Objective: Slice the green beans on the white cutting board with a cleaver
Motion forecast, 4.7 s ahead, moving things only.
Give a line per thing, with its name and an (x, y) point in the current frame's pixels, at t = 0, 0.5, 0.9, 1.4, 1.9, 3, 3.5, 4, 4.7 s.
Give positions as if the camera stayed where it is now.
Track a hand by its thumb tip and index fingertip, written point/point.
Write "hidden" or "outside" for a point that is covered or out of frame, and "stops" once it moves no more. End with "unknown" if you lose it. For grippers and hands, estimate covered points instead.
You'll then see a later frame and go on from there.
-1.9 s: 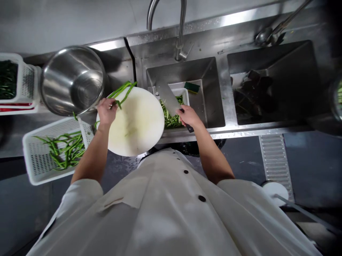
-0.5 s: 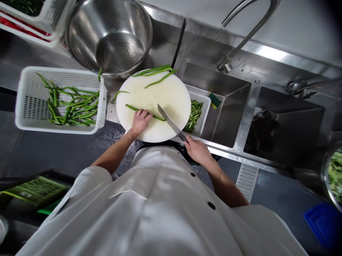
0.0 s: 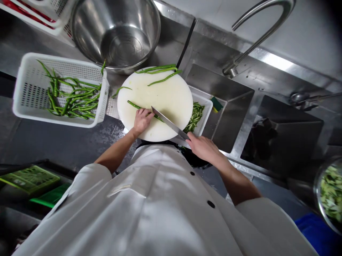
steel cleaver: (170, 124) (163, 117) (155, 111) (158, 117) (145, 106) (162, 123) (157, 119) (157, 119) (149, 125)
long green bean: (145, 112) (146, 111) (143, 110) (140, 108) (138, 106) (146, 116) (146, 117) (143, 116) hidden
left hand: (151, 115)/(154, 115) (150, 116)/(154, 116) (149, 115)/(152, 117) (141, 110)/(144, 110) (139, 109)/(143, 111) (143, 116)/(149, 116) (141, 116)/(147, 117) (140, 116)/(145, 116) (120, 88)/(122, 90)
right hand: (188, 141)/(189, 139) (177, 132)/(178, 130) (171, 128)/(171, 126) (170, 130)/(172, 128) (158, 124)/(159, 122) (181, 138)/(183, 136) (172, 133)/(174, 130) (173, 131)/(176, 129) (163, 139)/(163, 139)

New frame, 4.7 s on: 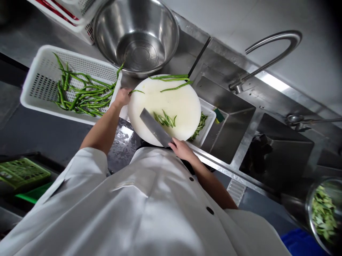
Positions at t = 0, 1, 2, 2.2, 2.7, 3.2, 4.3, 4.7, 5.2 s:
steel cleaver: (157, 129) (175, 129) (164, 127) (161, 123) (171, 127) (164, 125) (164, 125) (179, 125) (176, 129)
short thin green bean: (134, 91) (153, 117) (149, 115) (148, 113) (154, 122) (155, 122) hidden hidden hidden
wavy green bean: (175, 87) (175, 87) (175, 87) (175, 87) (175, 87) (175, 87) (175, 87) (180, 83) (155, 120)
pile of sliced green bean strips: (165, 119) (165, 119) (165, 119) (165, 119) (165, 119) (165, 119) (165, 119) (186, 112) (180, 115)
left hand: (132, 90)/(133, 92) (153, 121)/(158, 120) (152, 121)/(156, 122) (152, 122)/(156, 123) (150, 118)/(153, 119) (151, 119)/(154, 121) (165, 86)/(166, 84) (166, 87)/(165, 88) (152, 120)/(156, 117)
right hand: (170, 144)/(170, 145) (186, 148)/(187, 145) (175, 145)/(176, 143) (172, 143)/(173, 141) (181, 147)/(182, 145) (173, 141)/(175, 139) (172, 142)/(171, 143) (184, 144)/(183, 143) (186, 148)/(187, 146)

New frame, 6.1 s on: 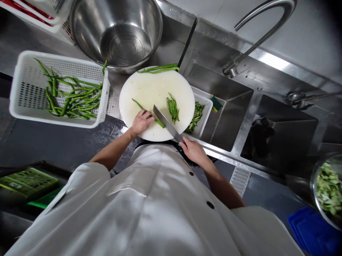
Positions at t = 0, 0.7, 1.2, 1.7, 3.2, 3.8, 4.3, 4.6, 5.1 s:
steel cleaver: (168, 124) (160, 120) (158, 118) (155, 117) (152, 117) (153, 117) (146, 111) (152, 123) (175, 113)
pile of sliced green bean strips: (173, 108) (173, 108) (173, 108) (173, 108) (173, 108) (173, 108) (173, 108) (173, 108) (180, 109)
left hand: (150, 118)/(155, 119) (151, 118)/(154, 119) (149, 116)/(152, 117) (144, 114)/(148, 115) (143, 116)/(147, 118) (139, 115)/(142, 115) (141, 116)/(144, 118) (140, 82)/(140, 83) (159, 76)/(156, 77)
right hand: (182, 143)/(182, 141) (174, 139)/(175, 137) (169, 136)/(171, 133) (165, 134)/(167, 131) (166, 132)/(168, 128) (167, 131)/(168, 129) (160, 128)/(161, 129) (164, 139)/(164, 140) (179, 132)/(178, 133)

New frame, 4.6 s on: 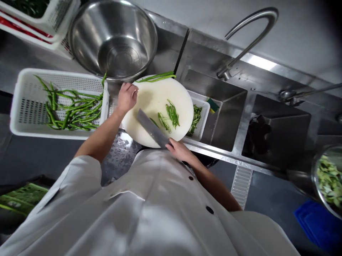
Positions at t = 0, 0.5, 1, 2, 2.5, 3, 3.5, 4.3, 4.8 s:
steel cleaver: (154, 131) (176, 120) (188, 112) (173, 133) (169, 131) (154, 122) (152, 123) (164, 123) (154, 124)
thick green bean: (159, 78) (160, 83) (148, 107) (147, 122) (145, 122) (143, 120) (139, 116) (146, 125) (149, 127)
hooked green bean: hidden (157, 80) (144, 95) stops
pile of sliced green bean strips: (170, 116) (182, 116) (197, 119) (197, 119) (197, 119) (197, 119) (197, 119) hidden hidden
left hand: (140, 92)/(139, 93) (158, 85)/(155, 86) (142, 107)/(144, 106) (152, 127)/(155, 127) (152, 128)/(155, 127) (150, 128)/(154, 127) (143, 122)/(146, 122) (143, 124)/(147, 123) (145, 125)/(148, 125)
right hand: (167, 145)/(167, 147) (182, 137)/(181, 138) (194, 127)/(193, 129) (193, 149)/(192, 147) (181, 145)/(182, 142) (169, 138)/(169, 134) (168, 140)/(168, 137) (178, 140)/(179, 137) (170, 140)/(171, 136)

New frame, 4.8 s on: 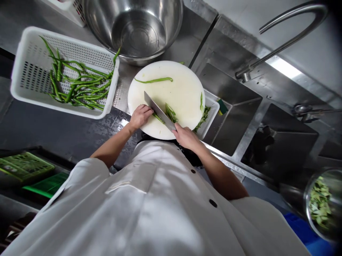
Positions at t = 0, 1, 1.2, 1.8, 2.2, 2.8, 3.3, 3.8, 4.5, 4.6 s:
steel cleaver: (161, 113) (169, 122) (168, 123) (170, 113) (168, 122) (157, 115) (165, 118) (209, 112) (175, 127) (170, 122)
hooked green bean: (154, 80) (154, 80) (154, 80) (154, 80) (154, 80) (154, 80) (156, 79) (152, 108) stops
left hand: (150, 112)/(154, 113) (151, 114)/(154, 114) (150, 114)/(153, 115) (150, 113)/(152, 113) (151, 117)/(154, 117) (150, 118)/(154, 119) (155, 79)/(154, 79) (152, 108)/(155, 109) (156, 113)/(157, 115) (156, 114)/(157, 115)
right hand: (175, 132)/(175, 128) (180, 142)/(181, 139) (181, 144)/(182, 142) (179, 132)/(179, 132) (180, 142)/(181, 140) (170, 134)/(169, 134) (175, 135)/(174, 137) (208, 131)/(207, 131) (187, 146)/(187, 144) (181, 141)/(182, 140)

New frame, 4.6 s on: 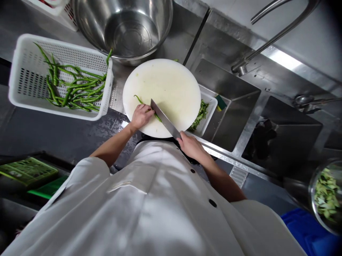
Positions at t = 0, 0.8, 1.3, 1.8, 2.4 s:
steel cleaver: (166, 120) (164, 118) (165, 113) (155, 112) (156, 112)
left hand: (152, 113)/(154, 115) (145, 110)/(147, 111) (142, 108)/(145, 109) (144, 110)/(147, 111) (136, 103)/(138, 105)
right hand: (178, 139)/(179, 138) (177, 137)/(179, 135) (176, 132)/(178, 130) (167, 131)/(168, 129) (167, 130)/(170, 128)

